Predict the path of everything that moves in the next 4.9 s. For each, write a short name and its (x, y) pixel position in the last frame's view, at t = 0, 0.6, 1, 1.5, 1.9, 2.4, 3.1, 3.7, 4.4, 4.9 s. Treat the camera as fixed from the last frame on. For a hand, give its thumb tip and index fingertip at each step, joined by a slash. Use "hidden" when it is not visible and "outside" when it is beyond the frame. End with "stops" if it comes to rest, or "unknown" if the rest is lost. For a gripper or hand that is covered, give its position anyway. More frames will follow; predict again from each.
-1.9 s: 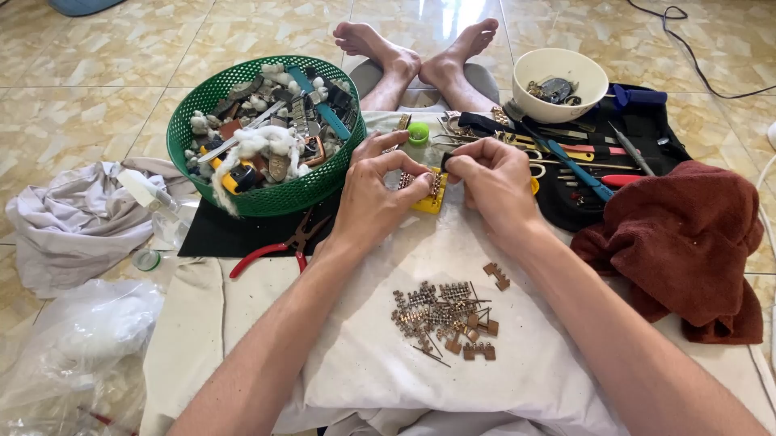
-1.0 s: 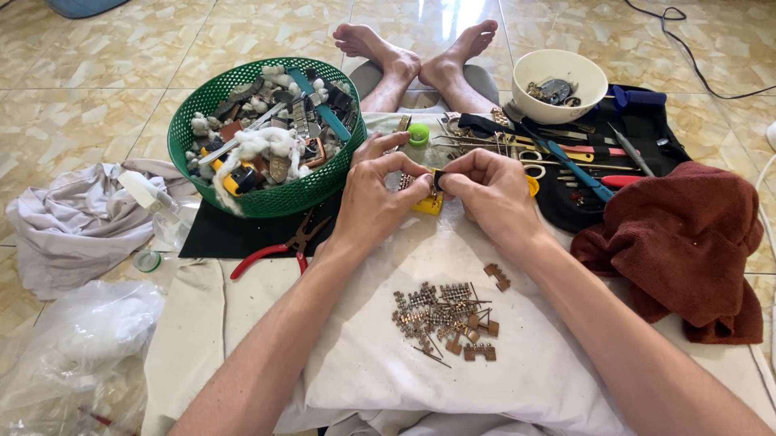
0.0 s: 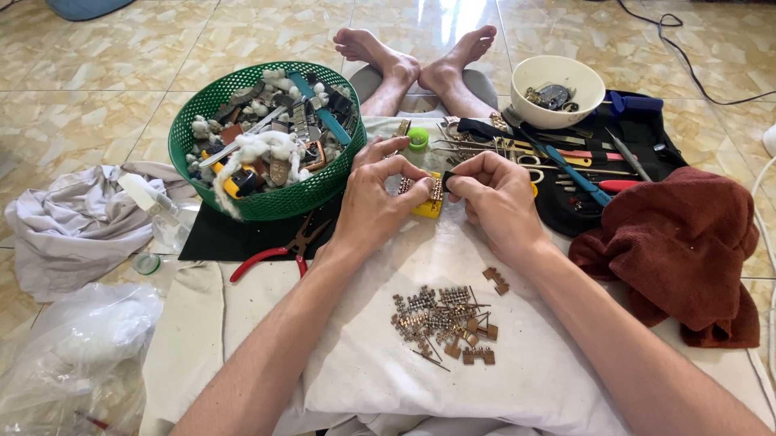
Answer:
left hand: (430, 185)/(429, 176) (426, 185)/(429, 175) (429, 181)/(428, 163) (422, 184)/(421, 175) (441, 208)/(412, 151) (423, 216)/(416, 141) (418, 206)/(426, 184) (429, 181)/(426, 174) stops
right hand: (456, 185)/(451, 175) (457, 176)/(456, 168) (458, 180)/(454, 171) (457, 179)/(455, 170) (458, 178)/(458, 170) (468, 181)/(459, 180) (462, 180)/(459, 178) (470, 191)/(462, 182) (469, 197)/(462, 187) (469, 198)/(460, 188)

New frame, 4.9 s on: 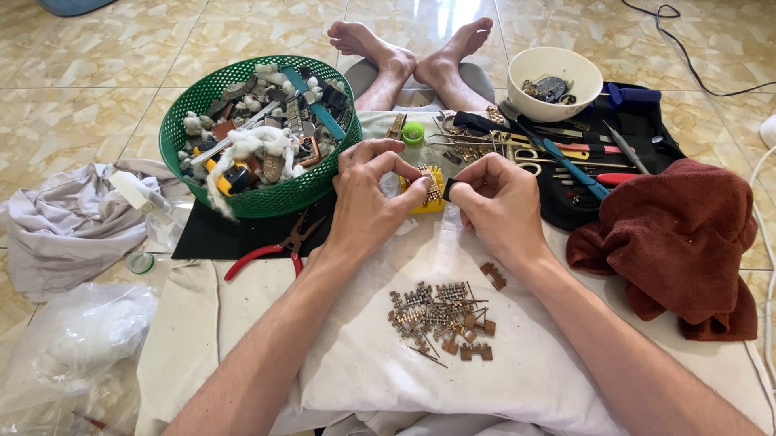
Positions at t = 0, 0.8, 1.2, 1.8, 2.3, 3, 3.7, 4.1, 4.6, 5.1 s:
right hand: (465, 195)/(457, 185) (467, 192)/(459, 182) (466, 192)/(458, 179) (465, 195)/(456, 184) (458, 199)/(453, 193) (452, 203)/(452, 195) stops

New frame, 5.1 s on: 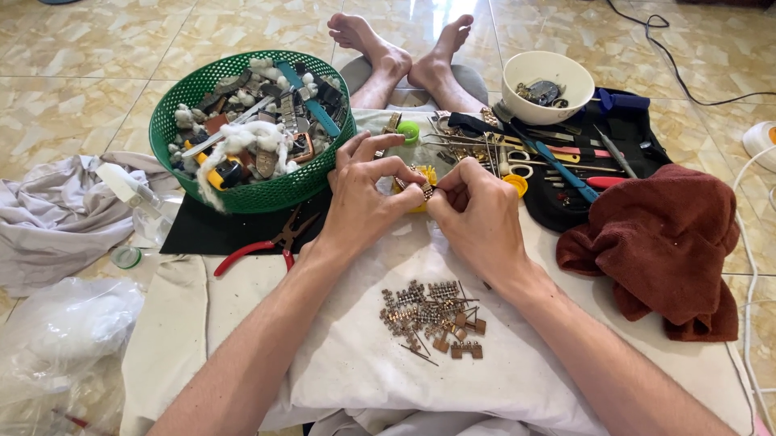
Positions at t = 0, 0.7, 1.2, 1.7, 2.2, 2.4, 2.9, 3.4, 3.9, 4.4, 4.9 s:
rose-gold rectangular watch case: (416, 185) (417, 186) (416, 185) (416, 186) (416, 184) (417, 184) (412, 184) (413, 181) (412, 182) (410, 181) (406, 172)
small black polishing pad: (434, 191) (435, 192) (434, 191) (433, 193) (434, 192) (434, 190) (440, 199) (446, 208) (453, 217) stops
metal tweezers: hidden hidden hidden hidden hidden hidden hidden hidden hidden (491, 147) (465, 204)
left hand: (418, 190)/(425, 181) (420, 190)/(425, 181) (419, 190)/(424, 182) (420, 189)/(423, 182) (421, 191)/(424, 182) (420, 190)/(423, 181) (385, 184)/(419, 158) (410, 217)/(408, 135) (408, 211)/(404, 139) (408, 210)/(403, 138) (409, 199)/(388, 135)
right hand: (440, 200)/(442, 197) (439, 200)/(442, 196) (438, 201)/(442, 198) (438, 204)/(439, 201) (439, 201)/(442, 197) (441, 197)/(442, 193) (456, 198)/(456, 193) (454, 211)/(455, 216) (489, 175)/(509, 175) (492, 173)/(507, 175) (471, 208)/(476, 203)

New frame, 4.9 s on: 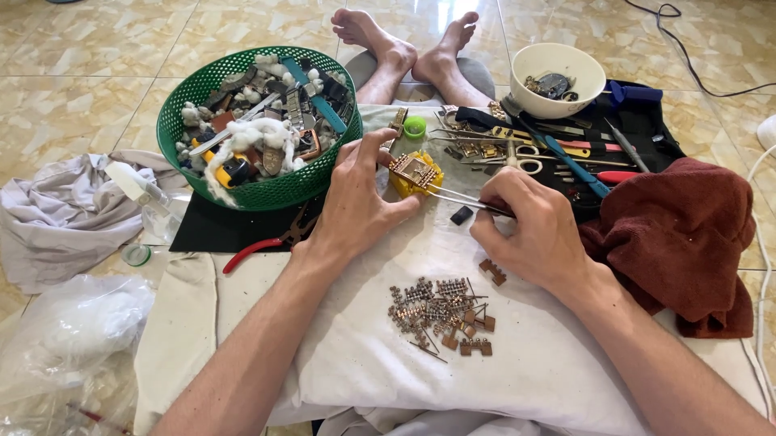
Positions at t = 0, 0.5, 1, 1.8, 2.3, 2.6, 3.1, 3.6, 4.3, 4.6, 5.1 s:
rose-gold rectangular watch case: (413, 171) (414, 168) (413, 167) (415, 168) (418, 168) (418, 168) (416, 163) (416, 156) (424, 159) (416, 161) (420, 156)
metal tweezers: (473, 202) (468, 192) (466, 183) (469, 185) (477, 179) (476, 181) (469, 180) (474, 176) (474, 179) (472, 180) (480, 175)
right hand: (479, 207)/(485, 202) (479, 194)/(477, 190) (479, 183)/(474, 178) (476, 185)/(474, 184) (485, 180)/(482, 175) (483, 183)/(479, 181) (472, 179)/(474, 185) (472, 184)/(466, 178) (477, 186)/(467, 179) (472, 185)/(460, 179) (484, 184)/(473, 181)

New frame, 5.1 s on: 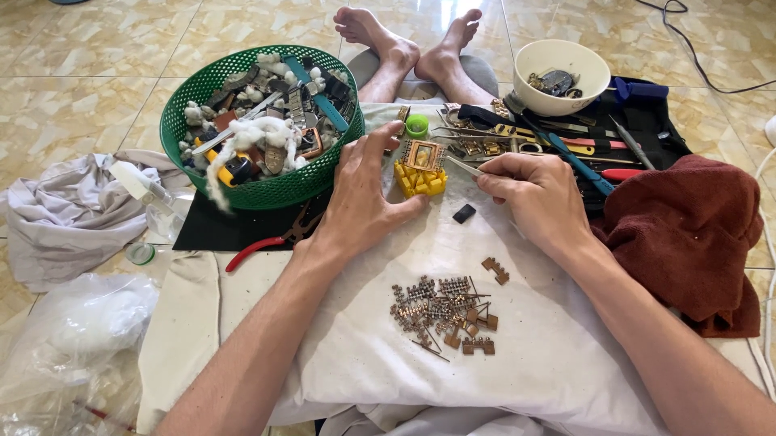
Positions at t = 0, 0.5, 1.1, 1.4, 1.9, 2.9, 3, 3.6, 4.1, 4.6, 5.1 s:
small black polishing pad: (464, 213) (464, 213) (464, 213) (464, 213) (464, 213) hidden hidden (457, 216) (451, 181) (449, 175) (451, 173)
metal tweezers: (481, 174) (480, 174) (480, 173) (480, 175) (476, 181) (429, 177) (411, 164) (383, 135) (390, 165) (385, 170) (386, 172)
left hand: (426, 196)/(402, 120) (424, 194)/(399, 117) (422, 195)/(394, 115) (423, 195)/(394, 116) (429, 203)/(401, 120) (427, 161)/(408, 188) (431, 167)/(417, 192) (383, 133)/(386, 126) (396, 162)/(396, 160) (388, 168)/(386, 167) (394, 172)/(395, 169)
right hand: (485, 184)/(475, 180) (483, 182)/(473, 175) (482, 182)/(472, 175) (482, 185)/(472, 177) (479, 188)/(470, 182) (441, 184)/(439, 188) (426, 193)/(425, 192) (468, 213)/(456, 204) (458, 193)/(451, 179) (455, 172)/(443, 160) (456, 170)/(448, 159)

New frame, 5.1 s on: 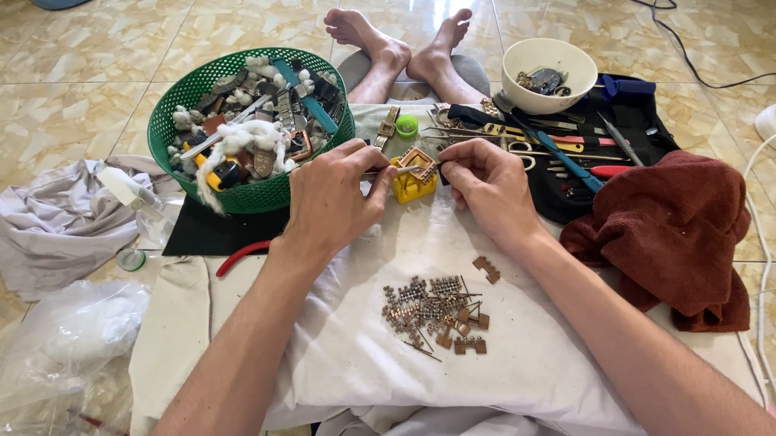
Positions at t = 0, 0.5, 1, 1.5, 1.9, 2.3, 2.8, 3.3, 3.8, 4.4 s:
small black polishing pad: (444, 173) (444, 170) (438, 156) (442, 156) (445, 174) (438, 190) (436, 190) (440, 189) (435, 185) (432, 188)
left hand: (386, 173)/(388, 169) (389, 173)/(387, 174) (390, 174)/(390, 173) (387, 179)/(385, 177) (390, 178)/(386, 178) (392, 177)/(384, 182) stops
right hand: (449, 170)/(441, 159) (450, 167)/(443, 157) (441, 153)/(434, 140) (446, 152)/(441, 140) (450, 171)/(448, 157) (442, 186)/(443, 175) (440, 186)/(442, 177) (447, 186)/(447, 177) (442, 183)/(443, 175) (439, 184)/(440, 176)

